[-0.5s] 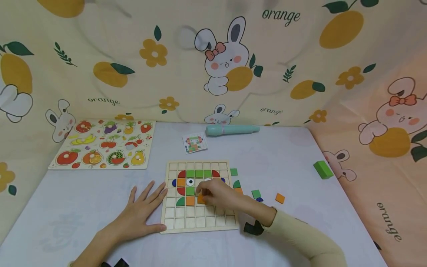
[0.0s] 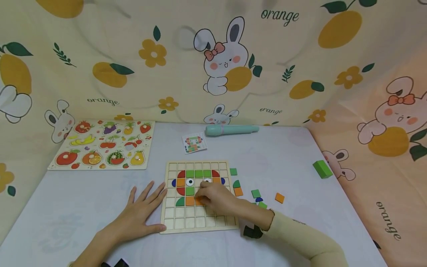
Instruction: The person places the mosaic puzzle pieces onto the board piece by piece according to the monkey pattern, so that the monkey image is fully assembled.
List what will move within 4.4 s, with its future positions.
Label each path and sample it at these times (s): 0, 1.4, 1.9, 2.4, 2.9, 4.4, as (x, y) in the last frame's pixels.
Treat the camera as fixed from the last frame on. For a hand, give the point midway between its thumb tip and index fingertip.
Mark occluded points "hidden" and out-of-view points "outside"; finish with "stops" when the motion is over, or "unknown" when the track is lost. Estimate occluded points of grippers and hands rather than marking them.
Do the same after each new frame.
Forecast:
teal square tile: (256, 194) (234, 187) (193, 212) stops
right hand: (202, 200) (237, 188) (196, 211) (191, 210) (194, 214) (267, 208)

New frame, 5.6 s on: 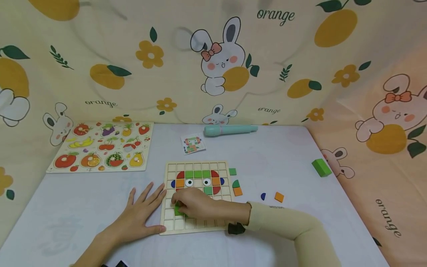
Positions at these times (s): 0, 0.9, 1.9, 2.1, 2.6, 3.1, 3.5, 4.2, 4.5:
orange square tile: (238, 191) hidden (238, 192) (238, 192) (213, 203) (201, 210) stops
right hand: (179, 209) (208, 193) (242, 192) (241, 192) (214, 202) (201, 209) (201, 210) (210, 205) (238, 186)

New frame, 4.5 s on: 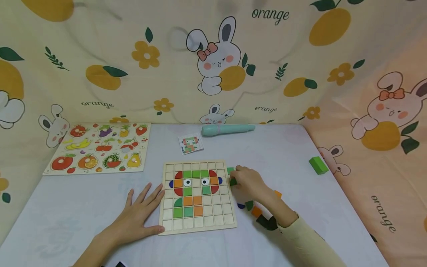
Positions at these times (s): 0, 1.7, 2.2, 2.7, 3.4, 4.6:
green quarter-circle tile: (233, 182) (242, 182) (211, 203) (208, 209) stops
right hand: (236, 185) (244, 187) (215, 201) (209, 209) (208, 209) (276, 195)

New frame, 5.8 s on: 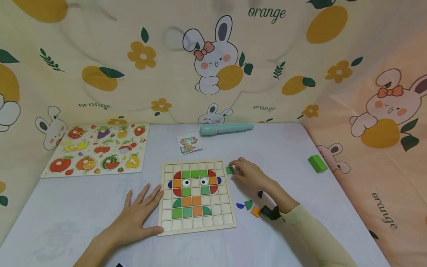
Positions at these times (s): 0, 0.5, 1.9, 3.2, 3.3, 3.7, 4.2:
teal square tile: (230, 171) (229, 171) (185, 221) stops
right hand: (234, 172) (233, 173) (189, 222) (265, 192) (271, 194) (278, 195) (268, 191)

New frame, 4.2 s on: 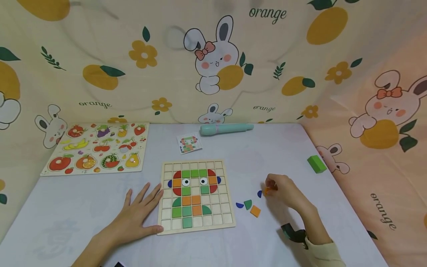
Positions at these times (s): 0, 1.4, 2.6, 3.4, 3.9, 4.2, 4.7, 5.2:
orange square tile: (268, 190) (198, 221) stops
orange square tile: (255, 211) (255, 211) (255, 211) (253, 210) (190, 211) (175, 221) stops
right hand: (267, 191) (199, 221) (247, 204) (252, 213) (190, 214) (176, 221) (176, 226) (177, 226)

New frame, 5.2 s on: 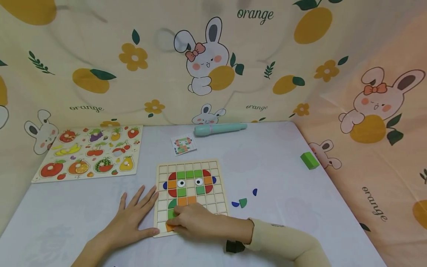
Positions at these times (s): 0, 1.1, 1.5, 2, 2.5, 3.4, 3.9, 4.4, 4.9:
green quarter-circle tile: (243, 202) (243, 202) (243, 202) (243, 201) (233, 194) (160, 221) (160, 224) (161, 227) (162, 226)
right hand: (173, 227) (189, 215) (240, 204) (247, 205) (236, 199) (161, 224) (164, 227) (166, 225) (185, 213)

